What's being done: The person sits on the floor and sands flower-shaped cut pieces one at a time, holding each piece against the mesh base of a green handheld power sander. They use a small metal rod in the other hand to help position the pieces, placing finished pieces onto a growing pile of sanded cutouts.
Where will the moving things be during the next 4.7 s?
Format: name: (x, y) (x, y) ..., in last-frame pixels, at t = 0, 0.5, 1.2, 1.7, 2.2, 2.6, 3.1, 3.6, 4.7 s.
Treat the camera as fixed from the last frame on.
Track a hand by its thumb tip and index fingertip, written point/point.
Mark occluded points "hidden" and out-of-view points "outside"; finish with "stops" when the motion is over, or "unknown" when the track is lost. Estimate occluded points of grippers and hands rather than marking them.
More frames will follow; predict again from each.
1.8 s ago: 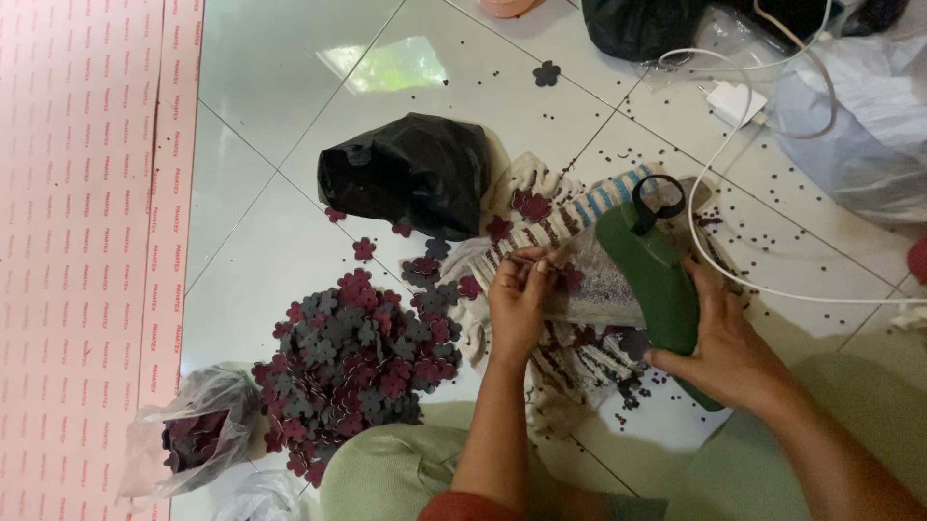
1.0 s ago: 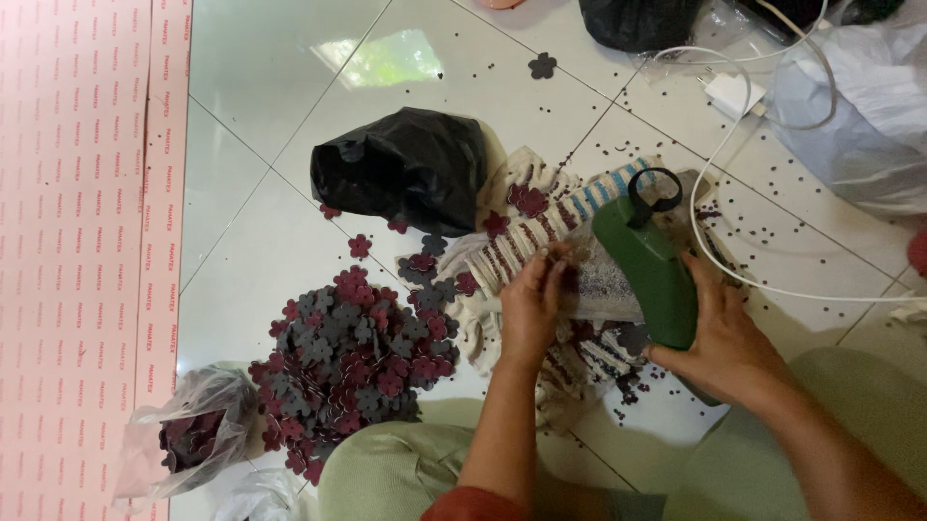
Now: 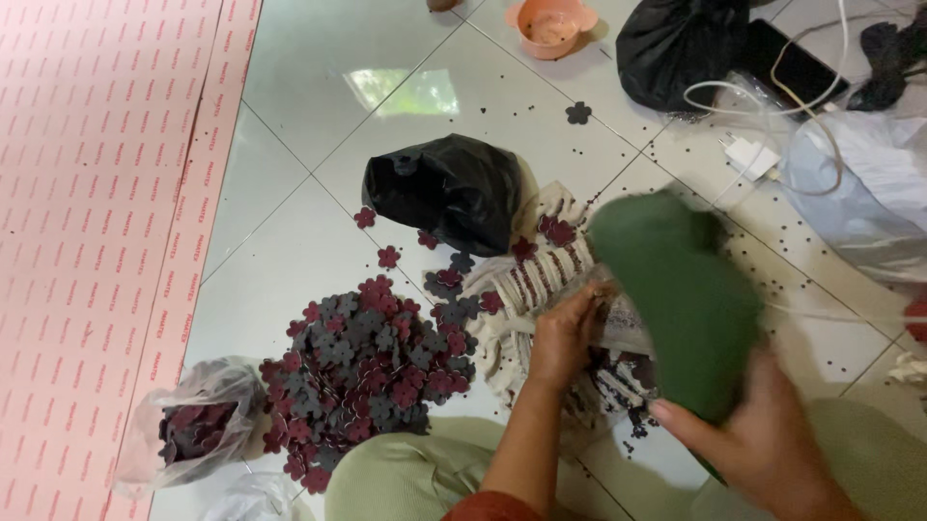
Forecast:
green shoe-shaped tool: (688, 311) (647, 319) (660, 334) (667, 356) (666, 340) stops
small metal rod: hidden hidden hidden (519, 282) (537, 287) (513, 252) (563, 291) (540, 276) (580, 291)
maroon flower cutout: (523, 249) (523, 249) (523, 249) (523, 249) (523, 249) (524, 249) (587, 305) stops
left hand: (593, 308)/(595, 284) (597, 313)/(597, 297) (589, 302)/(592, 285) (524, 290)/(528, 274) (544, 297)/(533, 292) (520, 253)/(505, 259) (579, 295)/(563, 294) (553, 284)/(557, 275) (585, 298)/(589, 278)
right hand: (666, 413)/(713, 325) (635, 395)/(685, 312) (650, 406)/(720, 322) (656, 417)/(697, 328) (659, 409)/(711, 330) (653, 404)/(703, 320) (653, 401)/(700, 316) (657, 407)/(701, 324) (657, 404)/(706, 316)

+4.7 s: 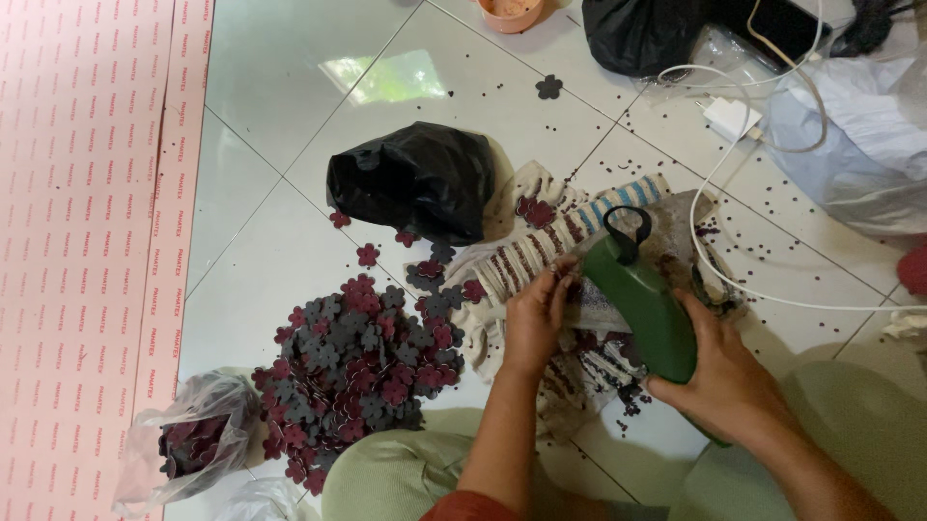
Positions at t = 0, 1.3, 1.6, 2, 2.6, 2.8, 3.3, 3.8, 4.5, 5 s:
green shoe-shaped tool: (646, 313) (606, 315) (714, 286) (616, 308) (651, 327) (665, 310) (658, 309) stops
small metal rod: (559, 275) hidden hidden hidden (499, 270) (556, 279) (430, 291) (531, 206) (533, 261) (552, 281)
maroon flower cutout: (539, 213) (539, 213) (539, 213) (539, 213) (539, 213) (539, 213) (539, 213) (542, 214) (560, 282) (563, 272)
left hand: (565, 281)/(568, 261) (574, 307)/(572, 296) (571, 296)/(579, 270) (566, 296)/(564, 289) (508, 281)/(512, 266) (560, 286)/(551, 274) (444, 303)/(433, 297) (548, 212)/(525, 195) (548, 272)/(534, 262) (560, 286)/(547, 275)
right hand: (644, 383)/(689, 290) (627, 396)/(659, 306) (667, 415)/(680, 347) (620, 385)/(674, 301) (644, 392)/(687, 303) (658, 380)/(716, 301) (650, 376)/(704, 292) (652, 378)/(700, 300) (648, 376)/(698, 294) (644, 375)/(696, 290)

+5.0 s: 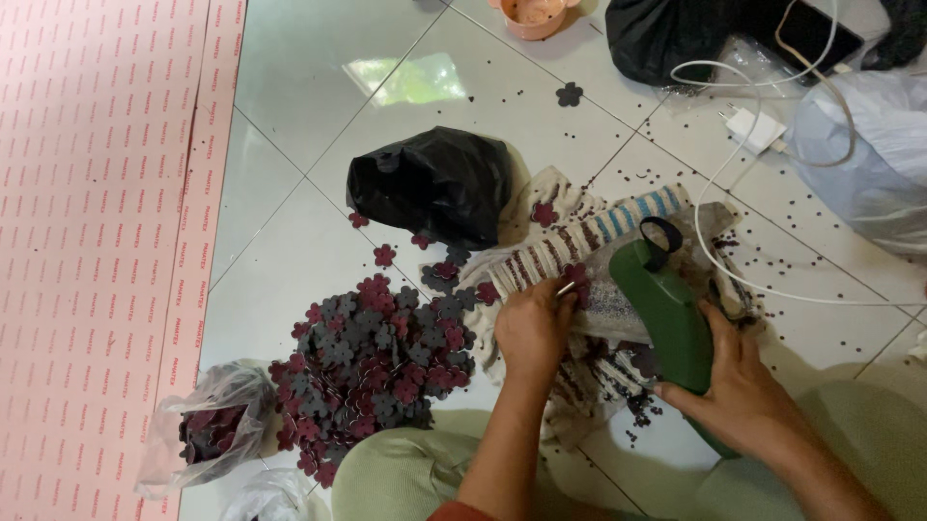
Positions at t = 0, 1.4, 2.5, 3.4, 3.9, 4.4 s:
green shoe-shaped tool: (669, 320) (666, 320) (674, 306) (830, 411) (685, 303) (654, 317)
small metal rod: (565, 288) (533, 272) (569, 287) hidden hidden hidden
maroon flower cutout: (577, 279) (574, 297) (578, 299) hidden hidden (578, 295)
left hand: (574, 294)/(561, 282) (556, 280)/(553, 272) (582, 296)/(582, 286) (588, 295)/(583, 288) (583, 298)/(585, 283) (568, 287)/(571, 282)
right hand: (655, 386)/(712, 303) (660, 388)/(711, 302) (673, 401)/(734, 289) (656, 431)/(705, 334) (663, 416)/(712, 332) (649, 396)/(715, 307)

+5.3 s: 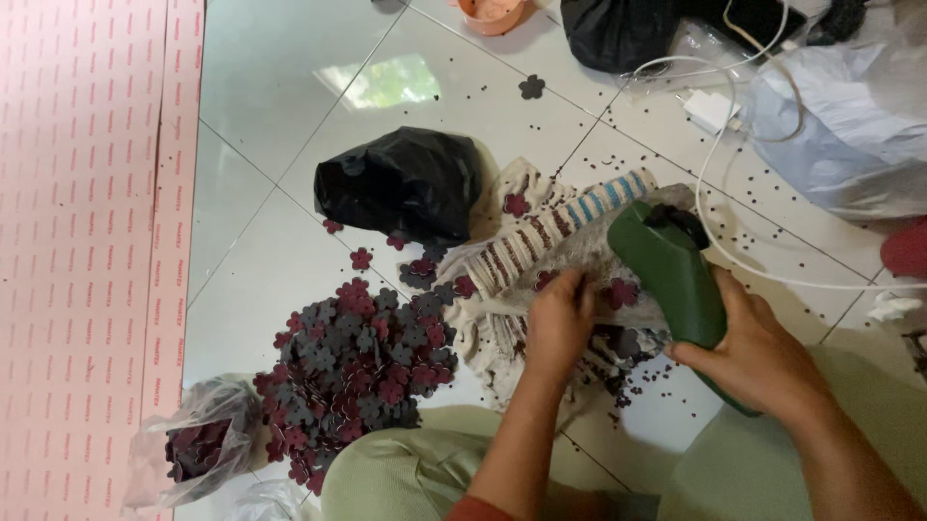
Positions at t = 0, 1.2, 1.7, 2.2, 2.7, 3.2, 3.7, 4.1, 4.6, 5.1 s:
green shoe-shaped tool: (675, 282) (657, 278) (654, 275) (656, 274) (654, 274) (655, 273) (656, 273) (656, 274) (759, 253) (622, 293)
small metal rod: hidden hidden hidden (630, 281) (534, 266) (525, 272) (521, 272) (544, 276) hidden hidden
maroon flower cutout: (621, 292) (621, 292) (621, 292) (623, 292) (560, 285) (560, 286) (560, 286) (560, 286) hidden hidden
left hand: (592, 285)/(585, 278) (613, 299)/(597, 293) (585, 291)/(578, 285) (628, 301)/(618, 292) (546, 272)/(533, 263) (527, 271)/(524, 261) (535, 273)/(533, 265) (554, 281)/(550, 271) (563, 284)/(558, 272) (567, 293)/(563, 278)
right hand: (673, 352)/(723, 262) (655, 349)/(706, 266) (653, 347)/(701, 258) (653, 346)/(703, 256) (651, 344)/(698, 254) (652, 348)/(702, 260) (650, 344)/(701, 255) (645, 349)/(698, 252) (684, 397)/(700, 326) (637, 377)/(688, 284)

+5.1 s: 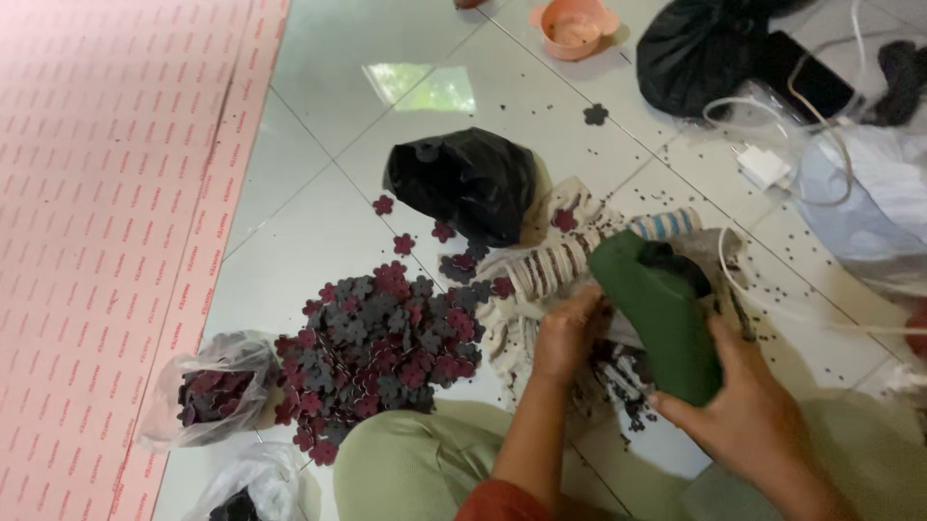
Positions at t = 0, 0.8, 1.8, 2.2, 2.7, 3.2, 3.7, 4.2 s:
green shoe-shaped tool: (660, 318) (777, 313) (677, 340) (676, 330) (668, 332) stops
small metal rod: hidden hidden (538, 278) (578, 287) (556, 226) (578, 234) (549, 267) (555, 280)
maroon flower cutout: (563, 219) (563, 219) (563, 219) (563, 219) (565, 219) (589, 248) (591, 299) (591, 299)
left hand: (603, 310)/(602, 296) (604, 314)/(602, 289) (551, 287)/(553, 282) (582, 295)/(573, 282) (560, 229)/(556, 216) (592, 239)/(579, 241) (564, 268)/(568, 272) (570, 288)/(571, 279)
right hand: (663, 400)/(726, 320) (695, 417)/(769, 329) (663, 404)/(722, 341) (662, 394)/(720, 321) (659, 397)/(710, 326) stops

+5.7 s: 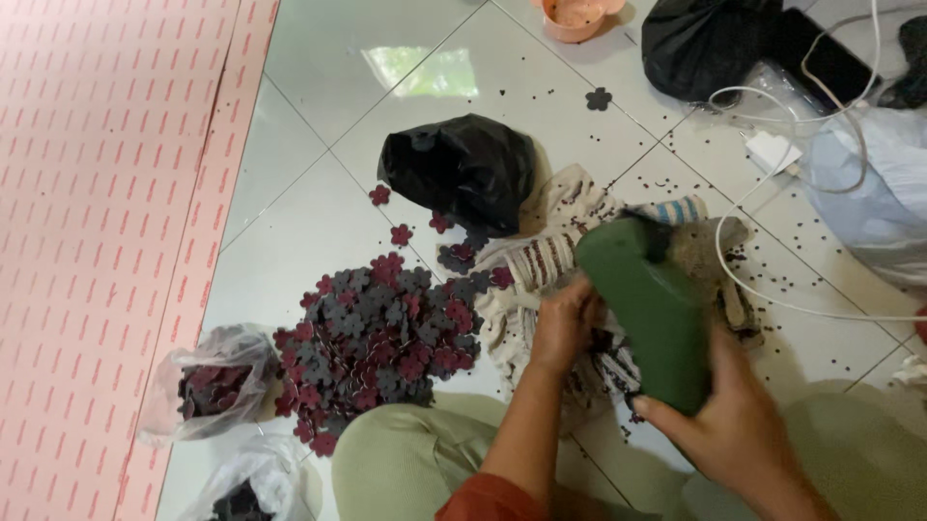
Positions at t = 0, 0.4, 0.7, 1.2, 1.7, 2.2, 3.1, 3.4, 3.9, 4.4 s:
green shoe-shaped tool: (650, 316) (624, 315) (739, 309) (677, 316) (674, 329) (681, 295) (708, 304) stops
small metal rod: hidden hidden hidden (577, 273) (514, 272) (582, 277) (449, 255) (415, 256) (354, 258) (366, 257)
open black plastic bag: (459, 174) (459, 174) (459, 174) (459, 174) (459, 174) (459, 174) (459, 174) (459, 174) (485, 114) (485, 114)
left hand: (594, 300)/(598, 287) (595, 304)/(600, 286) (601, 294)/(602, 277) (583, 280)/(589, 277) (521, 284)/(525, 273) (587, 284)/(580, 273) (451, 255)/(451, 259) (398, 259)/(407, 252) (351, 256)/(353, 244) (363, 255)/(366, 240)
right hand: (646, 406)/(710, 321) (629, 395)/(683, 312) (684, 418)/(729, 348) (656, 390)/(729, 317) (664, 396)/(725, 326) (670, 354)/(736, 288) (570, 336)/(565, 307) (457, 246)/(432, 230) (405, 284)/(396, 261) (435, 276)/(423, 247)

